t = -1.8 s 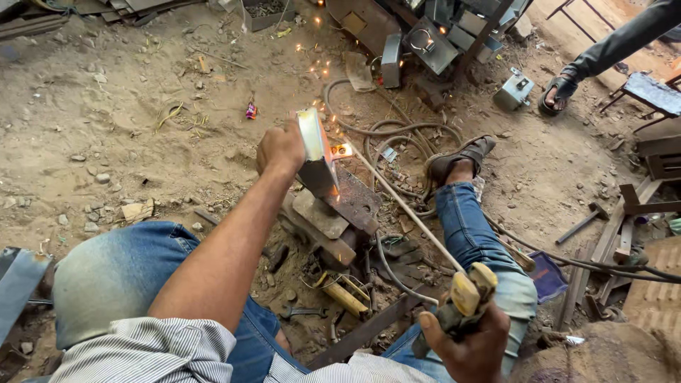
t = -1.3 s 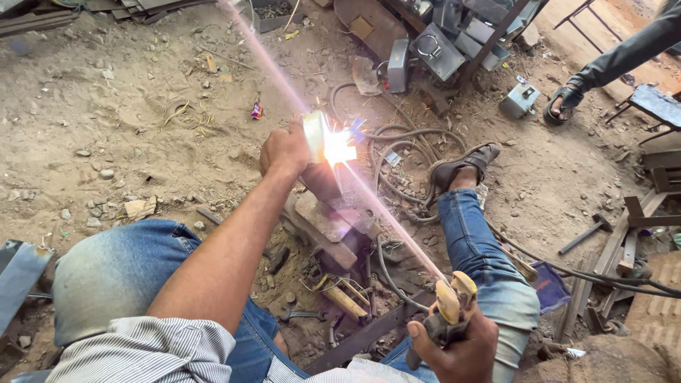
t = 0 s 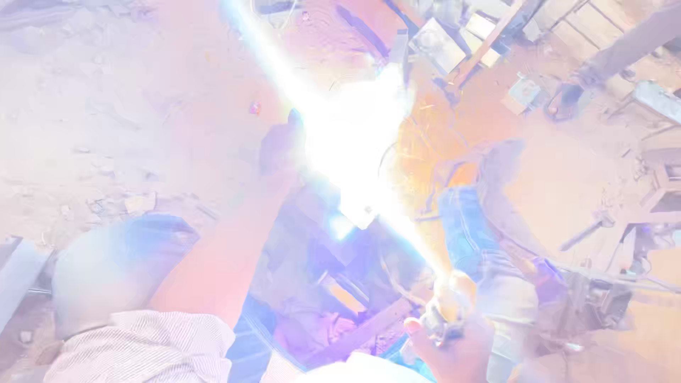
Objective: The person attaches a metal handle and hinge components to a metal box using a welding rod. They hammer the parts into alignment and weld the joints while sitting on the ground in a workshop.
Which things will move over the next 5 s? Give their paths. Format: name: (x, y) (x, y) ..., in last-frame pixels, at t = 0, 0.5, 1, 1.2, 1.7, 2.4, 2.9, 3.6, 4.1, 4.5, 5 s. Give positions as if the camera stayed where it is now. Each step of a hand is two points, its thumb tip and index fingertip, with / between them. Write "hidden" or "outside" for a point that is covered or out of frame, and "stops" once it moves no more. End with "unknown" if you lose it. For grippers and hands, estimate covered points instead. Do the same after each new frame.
grey metal box with tab and ring handle: hidden (320, 152) (322, 148) (321, 149) (321, 150) (313, 150) (299, 170) (298, 171) (314, 161) (355, 147) (376, 143)
yellow and black electrode holder with welding rod: (447, 309) (449, 314) (445, 308) (467, 323) (461, 315) (481, 266) (448, 260) (431, 261) (465, 260) (467, 270) (482, 271)
left hand: (294, 114)/(291, 137) (297, 108)/(299, 139) (299, 114)/(298, 139) (297, 110)/(293, 134) (297, 109)/(296, 135) (269, 118)/(289, 127) (259, 169)/(272, 171) (258, 172)/(274, 181) (263, 141)/(281, 148) (343, 120)/(341, 139) (338, 159)/(335, 161)
right hand: (411, 324)/(431, 294) (415, 322)/(435, 300) (410, 322)/(433, 296) (431, 321)/(450, 305) (423, 320)/(443, 306) (448, 267)/(463, 255) (423, 267)/(431, 252) (407, 273)/(416, 262) (447, 261)/(456, 250) (450, 267)/(455, 260) (465, 265)/(470, 259)

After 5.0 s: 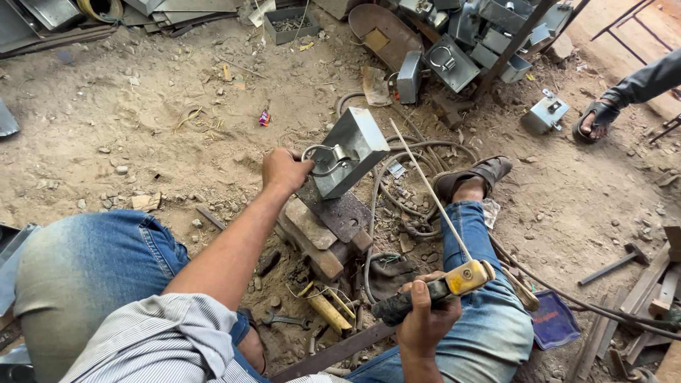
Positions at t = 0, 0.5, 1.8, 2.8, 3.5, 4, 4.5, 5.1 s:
grey metal box with tab and ring handle: (349, 153) (334, 155) (330, 154) (344, 156) (311, 166) (304, 152) stops
yellow and black electrode holder with welding rod: (438, 290) (438, 289) (432, 286) (424, 290) (428, 293) (440, 288) (442, 273) (407, 263)
left hand: (309, 167)/(307, 169) (317, 179)/(301, 169) (314, 197)/(317, 190) (320, 189)/(318, 174) (318, 141)/(300, 164) (302, 125)/(303, 142) (311, 124)/(296, 147) (308, 118)/(293, 151)
right hand: (420, 283)/(428, 277) (420, 282)/(429, 274) (411, 282)/(418, 275) (406, 282)/(417, 277) (410, 285)/(417, 278) (419, 278)/(432, 270) (410, 263)/(429, 259) (381, 266)/(401, 262)

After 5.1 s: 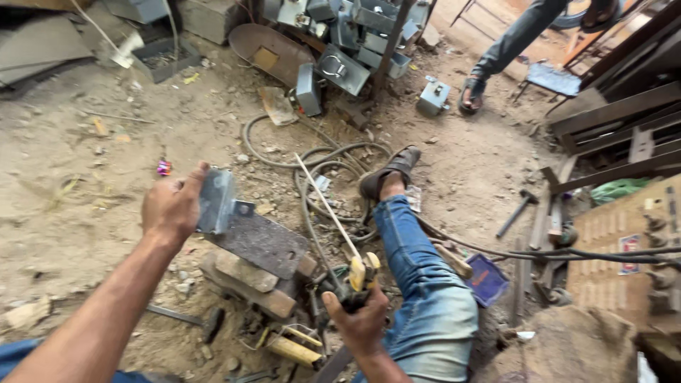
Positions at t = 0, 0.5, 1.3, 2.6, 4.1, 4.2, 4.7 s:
grey metal box with tab and ring handle: (216, 201) (220, 209) (221, 212) (226, 213) (225, 198) (227, 199) (231, 202)
yellow and black electrode holder with welding rod: (354, 285) (355, 289) (356, 286) (351, 292) (387, 352) (379, 349) (370, 349)
left hand: (207, 168)/(202, 206) (197, 169)/(213, 192) (203, 172)/(211, 200) (207, 172)/(202, 209) (178, 160)/(201, 183) (179, 162)/(200, 190) (185, 166)/(204, 198)
right hand: (330, 297)/(349, 285) (329, 296)/(349, 289) (326, 295)/(345, 289) (322, 303)/(338, 287) (355, 368)/(371, 344) (347, 366)/(364, 341) (339, 372)/(357, 340)

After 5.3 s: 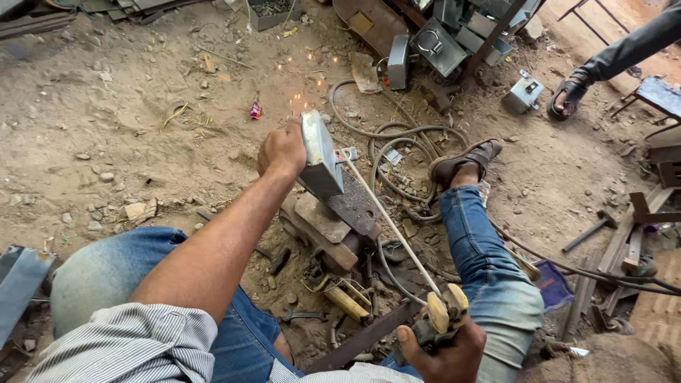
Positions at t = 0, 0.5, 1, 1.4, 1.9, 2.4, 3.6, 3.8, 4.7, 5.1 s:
yellow and black electrode holder with welding rod: (439, 319) (439, 322) (443, 318) (447, 329) (562, 328) outside (482, 297) (484, 300) (592, 293) outside
left hand: (293, 115)/(298, 151) (299, 115)/(300, 155) (301, 115)/(303, 151) (312, 114)/(307, 155) (299, 111)/(295, 149) (308, 114)/(294, 147) (295, 105)/(294, 145) (295, 106)/(291, 145) (294, 105)/(291, 143) (283, 110)/(287, 141)
right hand: (405, 332)/(428, 307) (406, 334)/(430, 307) (413, 335)/(431, 314) (415, 338)/(440, 313) (515, 311)/(550, 305) outside (436, 303)/(457, 290) (439, 303)/(459, 291) (545, 283)/(571, 273) outside

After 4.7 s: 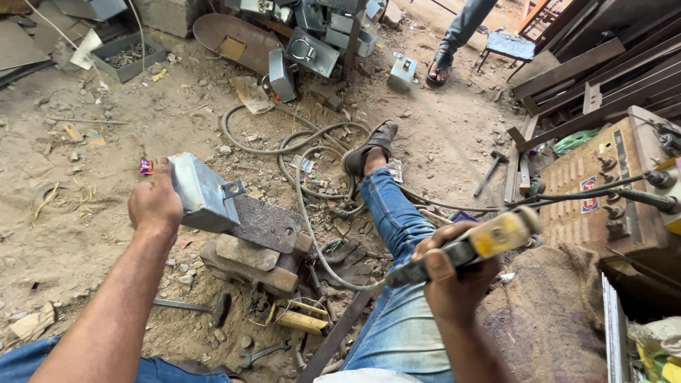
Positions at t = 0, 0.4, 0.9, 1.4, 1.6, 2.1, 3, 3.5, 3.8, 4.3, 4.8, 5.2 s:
grey metal box with tab and ring handle: (203, 194) (200, 197) (190, 196) (189, 199) (191, 199) (191, 193) (191, 201) (195, 198) (191, 195) (197, 193) (195, 199) (193, 197)
yellow and black electrode holder with welding rod: (468, 246) (558, 227) (565, 237) (557, 231) (550, 233) (538, 234) (532, 239) (526, 235) (537, 230) (532, 230) (483, 244) (499, 231)
left hand: (161, 159)/(177, 197) (151, 168)/(172, 197) (132, 169)/(154, 179) (132, 171)/(153, 183) (135, 173)/(154, 186) (141, 166)/(165, 176) (139, 169)/(159, 185) (143, 167)/(162, 187) (140, 166)/(162, 186) (147, 170)/(168, 185) (147, 158)/(169, 179) (143, 156)/(168, 176)
right hand: (432, 252)/(450, 234) (574, 213)/(552, 215) (622, 230)/(579, 229) (615, 220)/(569, 220) (605, 224)/(561, 221) (598, 237)/(556, 227) (584, 236)/(544, 230) (577, 232)/(535, 223) (592, 232)/(550, 218) (587, 234)/(545, 223) (523, 229)/(488, 225) (543, 224)/(503, 220)

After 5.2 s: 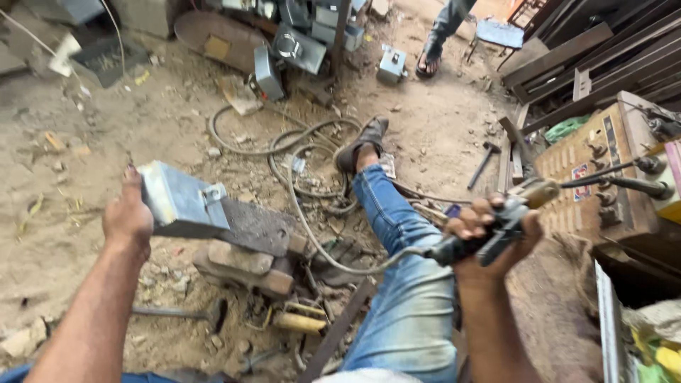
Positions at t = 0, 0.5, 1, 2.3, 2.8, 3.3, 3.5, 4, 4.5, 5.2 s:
grey metal box with tab and ring handle: (183, 201) (186, 203) (189, 199) (201, 208) (198, 203) (193, 201) (197, 203) (194, 207) (202, 200) (187, 206)
yellow and black electrode holder with welding rod: (495, 226) (469, 239) (414, 260) (363, 302) (368, 302) (354, 302) (356, 304) (364, 301) (443, 120) (377, 265)
left hand: (128, 161)/(156, 180) (132, 167)/(155, 183) (134, 169)/(159, 197) (161, 170)/(155, 175) (146, 170)/(168, 201) (147, 172)/(169, 208) (147, 173)/(173, 209) (149, 174)/(163, 206) (154, 166)/(165, 198) (136, 178)/(163, 197)
right hand: (539, 217)/(498, 214) (499, 225)/(469, 218) (410, 249)/(402, 240) (337, 329)/(348, 305) (344, 333)/(357, 305) (331, 329)/(343, 298) (331, 331)/(342, 298) (346, 322)/(356, 282) (475, 115)/(427, 93) (352, 290)/(364, 268)

